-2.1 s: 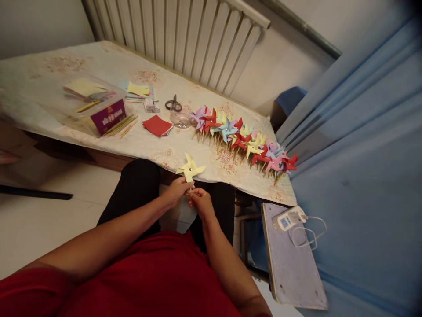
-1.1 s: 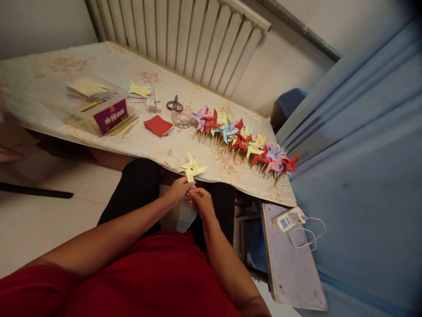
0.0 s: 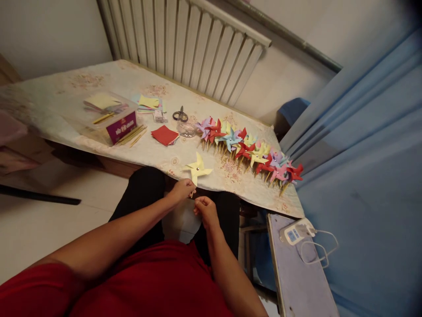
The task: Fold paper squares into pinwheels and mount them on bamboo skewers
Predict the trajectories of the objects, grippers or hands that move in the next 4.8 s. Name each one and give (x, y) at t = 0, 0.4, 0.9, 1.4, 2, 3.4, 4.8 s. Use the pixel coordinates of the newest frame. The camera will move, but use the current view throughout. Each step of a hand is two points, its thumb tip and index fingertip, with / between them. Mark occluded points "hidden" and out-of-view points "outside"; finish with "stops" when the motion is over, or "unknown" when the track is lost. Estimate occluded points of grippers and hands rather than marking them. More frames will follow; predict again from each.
left hand: (195, 187)/(194, 190) (183, 169)/(184, 172) (181, 165)/(181, 168) (180, 166)/(180, 168) (181, 167)/(180, 168) (183, 166)/(184, 166) (129, 145)/(127, 146)

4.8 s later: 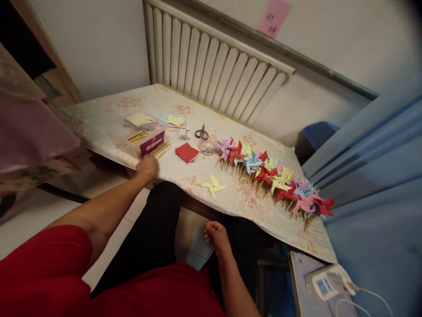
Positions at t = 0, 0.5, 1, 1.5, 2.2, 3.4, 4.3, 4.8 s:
bamboo skewer: hidden hidden (191, 186) (220, 214) (220, 202) stops
left hand: (156, 159)/(154, 159) (153, 160)/(152, 162) (197, 194)/(193, 199) unknown
right hand: (204, 225)/(206, 227) (204, 225)/(206, 227) (210, 219)/(210, 219) (215, 218)/(212, 219) (223, 215)/(220, 211) stops

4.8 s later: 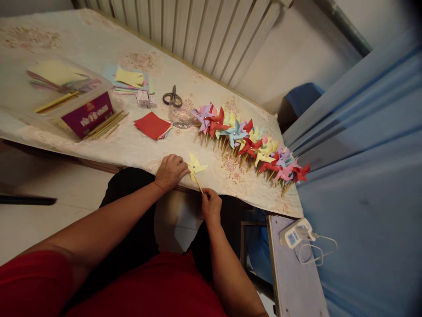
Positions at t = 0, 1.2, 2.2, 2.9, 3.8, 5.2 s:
left hand: (189, 170)/(187, 168) (190, 170)/(187, 168) (189, 170)/(187, 168) (181, 178)/(191, 172) (185, 180)/(191, 170) (185, 181)/(191, 169)

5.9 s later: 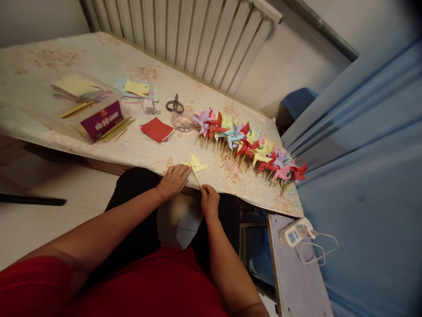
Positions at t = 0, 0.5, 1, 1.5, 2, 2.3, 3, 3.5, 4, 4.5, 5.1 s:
bamboo skewer: (197, 180) (197, 180) (197, 180) (207, 184) (216, 178) (217, 177) (213, 179) (209, 179) stops
left hand: (187, 180)/(193, 169) (187, 180)/(193, 169) (187, 179)/(193, 169) (181, 174)/(183, 164) (172, 163)/(175, 165) (174, 161)/(178, 163) (176, 160)/(179, 161) (178, 158)/(181, 160) (191, 174)/(192, 166) (195, 177)/(195, 174) (196, 175)/(196, 173)
right hand: (203, 190)/(199, 188) (203, 190)/(199, 188) (203, 190)/(198, 189) (216, 196)/(211, 194) (228, 187)/(223, 185) (229, 186)/(224, 184) (228, 185)/(222, 182) (223, 184)/(218, 183) stops

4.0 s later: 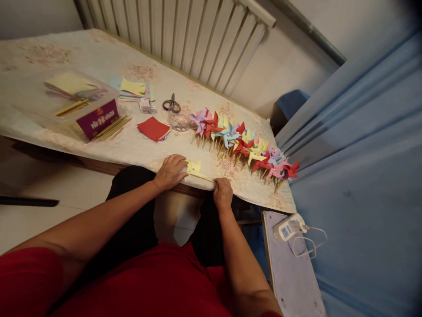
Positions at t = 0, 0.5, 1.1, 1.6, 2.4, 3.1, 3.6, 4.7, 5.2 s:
yellow paper pinwheel on a stick: (193, 168) (195, 168) (196, 169) (196, 169) (192, 170) (196, 166) (196, 165) (185, 154) (172, 160)
bamboo skewer: (204, 177) (204, 177) (205, 178) (206, 178) (212, 181) (215, 175) stops
left hand: (187, 173)/(189, 165) (192, 175)/(192, 173) (192, 173)/(193, 172) (192, 173)/(193, 172) (176, 163)/(178, 160) (183, 157)/(183, 157) (183, 155)/(183, 158) (188, 176)/(182, 174) (194, 172)/(191, 173)
right hand: (218, 183)/(213, 181) (218, 183)/(212, 182) (218, 183)/(212, 181) (218, 183)/(212, 182) (224, 186)/(221, 186) (226, 184)/(222, 182) stops

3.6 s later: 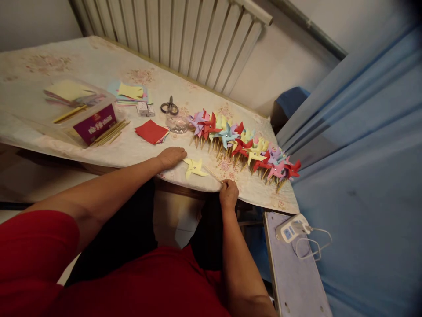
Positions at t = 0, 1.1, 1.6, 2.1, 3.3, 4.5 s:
yellow paper pinwheel on a stick: (194, 167) (183, 156) (171, 162) (172, 163) (178, 162) (177, 162)
left hand: (181, 158)/(182, 160) (187, 178)/(181, 176) (193, 174)/(190, 175) (200, 164)/(200, 167) (181, 177)/(181, 175) (177, 176)/(179, 177)

